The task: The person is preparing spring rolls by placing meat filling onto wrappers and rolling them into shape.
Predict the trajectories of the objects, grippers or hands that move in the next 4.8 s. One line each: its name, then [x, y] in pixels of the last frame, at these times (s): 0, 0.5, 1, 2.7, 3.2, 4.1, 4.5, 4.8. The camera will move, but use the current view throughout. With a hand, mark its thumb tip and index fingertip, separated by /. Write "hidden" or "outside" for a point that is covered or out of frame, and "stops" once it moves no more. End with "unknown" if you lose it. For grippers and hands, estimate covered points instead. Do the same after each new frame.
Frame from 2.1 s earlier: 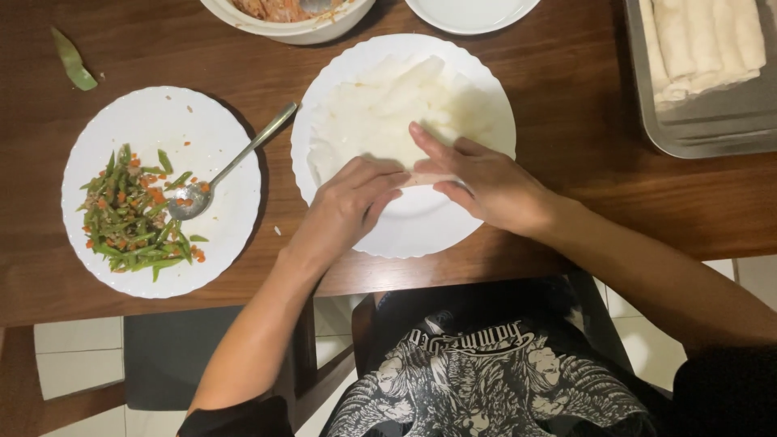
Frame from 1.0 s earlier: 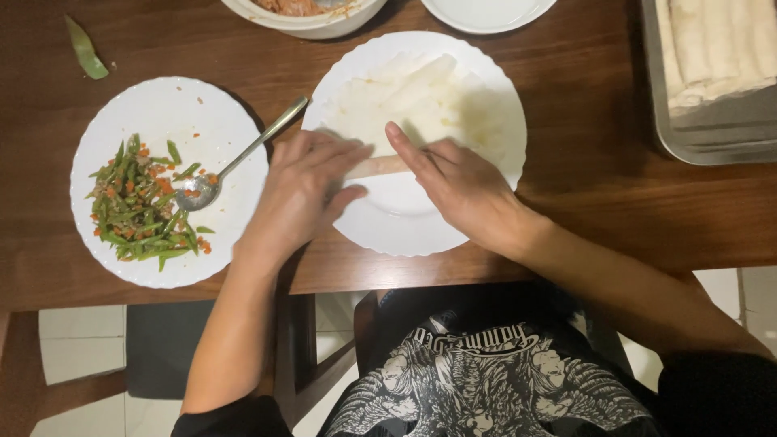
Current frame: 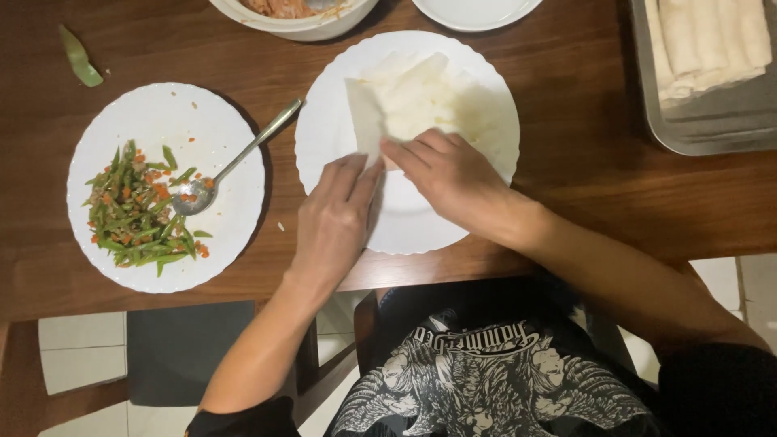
spring roll with meat filling: [401, 136] [425, 141] [428, 138] [402, 111] [401, 112] [406, 134] [407, 147] [405, 147]
left hand: [372, 177]/[380, 166] [400, 171]/[397, 153] [404, 166]/[405, 149] [442, 177]/[417, 130] [415, 165]/[422, 140] [423, 187]/[429, 167] [410, 205]/[406, 162] [403, 198]/[406, 184]
right hand: [411, 170]/[385, 147] [489, 157]/[470, 146] [496, 152]/[491, 160] outside/[473, 10] [437, 155]/[419, 115] [462, 170]/[444, 167] [461, 170]/[446, 173] [457, 166]/[444, 170]

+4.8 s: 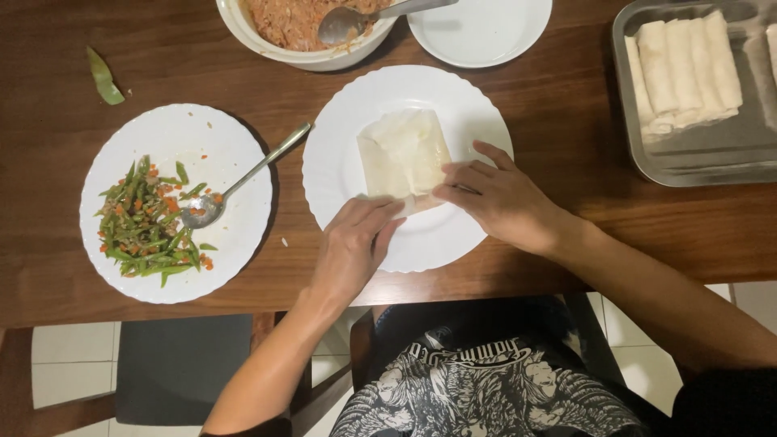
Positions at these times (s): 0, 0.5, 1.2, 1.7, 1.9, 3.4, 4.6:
spring roll with meat filling: [407, 172] [408, 172] [408, 170] [407, 168] [408, 168] [406, 157] [405, 151]
left hand: [403, 219]/[407, 206] [389, 192]/[396, 187] [391, 207]/[388, 187] [382, 196]/[388, 186] [379, 192]/[387, 181] [385, 182]/[386, 171] [375, 164]/[382, 159]
right hand: [455, 191]/[442, 195] [459, 178]/[440, 181] [446, 187]/[446, 176] [446, 179]/[445, 176] [448, 175]/[448, 174] [453, 160]/[435, 159] [448, 152]/[433, 152]

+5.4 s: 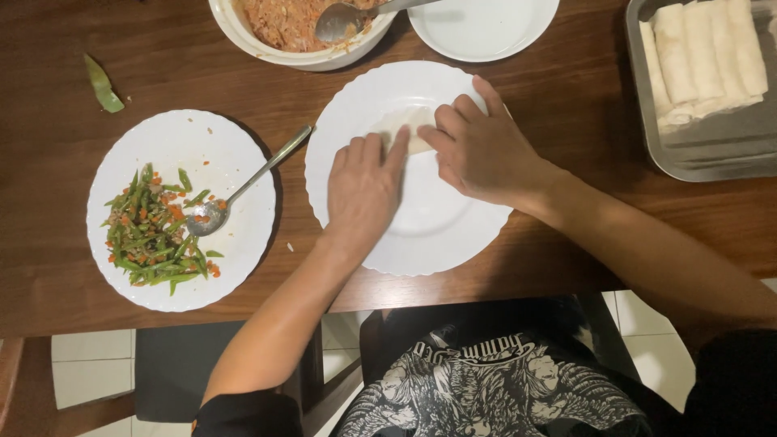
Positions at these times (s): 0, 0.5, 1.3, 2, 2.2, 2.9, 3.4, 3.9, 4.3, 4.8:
spring roll with meat filling: [412, 141] [409, 139] [396, 140] [410, 141] [409, 139] [388, 131] [394, 119] [440, 182] [526, 212] outside
left hand: [389, 156]/[400, 126] [395, 162]/[403, 141] [382, 162]/[387, 145] [378, 163]/[388, 145] [376, 164]/[387, 144] [367, 126]/[370, 129] [389, 142]/[391, 109] [452, 173]/[466, 175] [540, 230]/[555, 206] [386, 264]/[380, 242]
right hand: [450, 143]/[422, 128] [437, 143]/[428, 127] [400, 142]/[380, 120] [439, 149]/[436, 139] [433, 141]/[438, 136] [411, 127]/[415, 128] [409, 123]/[413, 112] [477, 197]/[462, 180] [564, 223]/[557, 211] outside

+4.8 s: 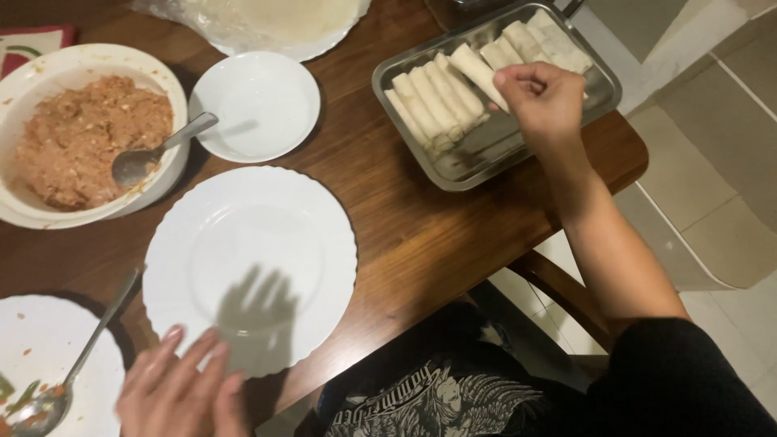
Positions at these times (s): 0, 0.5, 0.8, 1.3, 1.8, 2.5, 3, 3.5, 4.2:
spring roll with meat filling: [478, 73] [448, 82] [445, 83] [439, 82] [455, 92] stops
round spring roll wrapper: [297, 18] [297, 18] [297, 18] [297, 18] [298, 17] [286, 27] [296, 277] [245, 296] [246, 290]
left hand: [244, 369]/[237, 349] [150, 412]/[141, 380] [143, 425]/[131, 388] [144, 426]/[144, 387] [197, 400]/[178, 362] [201, 355]/[148, 340] [211, 322]/[227, 288] [168, 315]/[176, 322] [161, 304]/[177, 318]
right hand: [492, 74]/[493, 78] [455, 78]/[461, 79] [452, 78]/[454, 81] [447, 80]/[453, 91] [384, 18]/[359, 15] outside/[324, 17] [277, 218]/[280, 220] [292, 244]/[279, 231] [291, 243]/[287, 234]

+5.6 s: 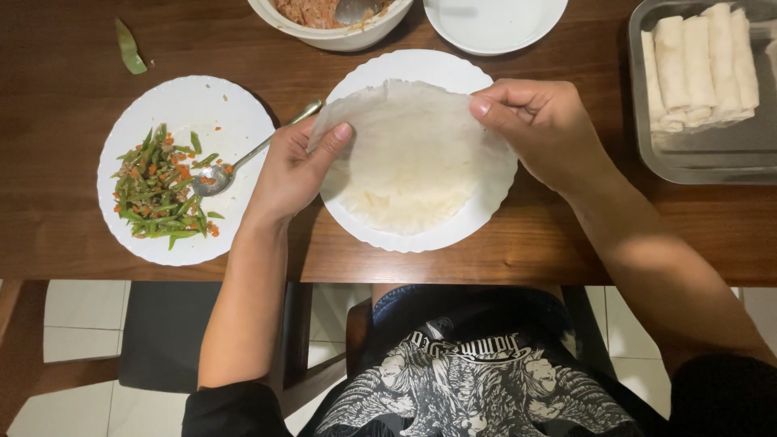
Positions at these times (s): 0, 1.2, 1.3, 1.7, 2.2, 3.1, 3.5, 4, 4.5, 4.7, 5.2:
round spring roll wrapper: [410, 155] [390, 79] [411, 70] [437, 154] [447, 162] [429, 157] [443, 161] [464, 171] [450, 142] [437, 132] [400, 133]
left hand: [346, 128]/[348, 151] [289, 114]/[289, 87] [298, 135]/[307, 109] [452, 230]/[459, 225] [435, 241]/[434, 237] [484, 202]/[479, 191] [447, 204]/[448, 188] [402, 145]/[376, 125] [373, 120]/[375, 112] [356, 106]/[361, 98] [341, 93]/[347, 76]
right hand: [476, 103]/[464, 115] [493, 48]/[487, 66] [502, 35]/[494, 43] [544, 153]/[545, 157] [542, 198]/[526, 206] [494, 198]/[482, 199] [530, 202]/[523, 192] [528, 174]/[545, 167] [534, 173]/[529, 171] [511, 182]/[506, 176] [466, 137]/[486, 72]

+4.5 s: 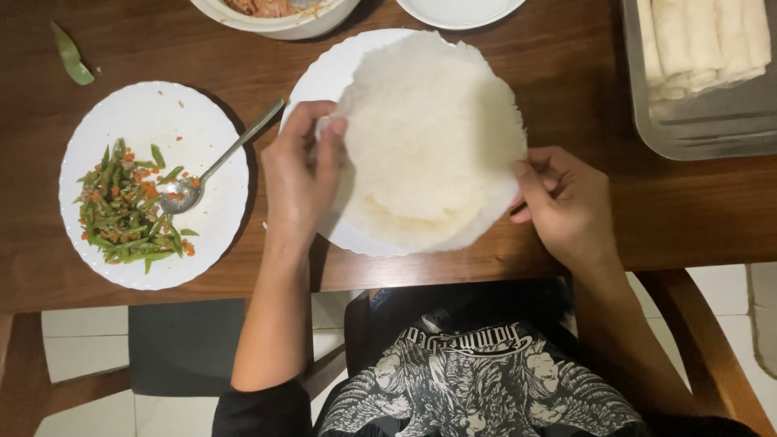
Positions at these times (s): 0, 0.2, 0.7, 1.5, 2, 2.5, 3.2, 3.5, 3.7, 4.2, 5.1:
round spring roll wrapper: [427, 141] [412, 132] [368, 142] [382, 137] [376, 136] [374, 132] [377, 130] [380, 126] [381, 122] [380, 117] [345, 111]
left hand: [339, 125]/[341, 116] [317, 113]/[322, 103] [293, 106]/[300, 84] [358, 147]/[364, 121] [357, 161]/[363, 142] [400, 179]/[390, 156] [384, 210]/[375, 163] [363, 187]/[372, 157] [370, 186]/[379, 160] [372, 188]/[376, 151] [244, 125]/[258, 105]
right hand: [523, 166]/[517, 162] [498, 178]/[493, 171] [443, 139]/[459, 59] [411, 161]/[402, 136] [417, 155]/[406, 130] [410, 165]/[399, 122] [408, 139]/[402, 108] [388, 159]/[393, 145] [391, 178]/[399, 177] [389, 184]/[385, 178] [450, 101]/[428, 102]

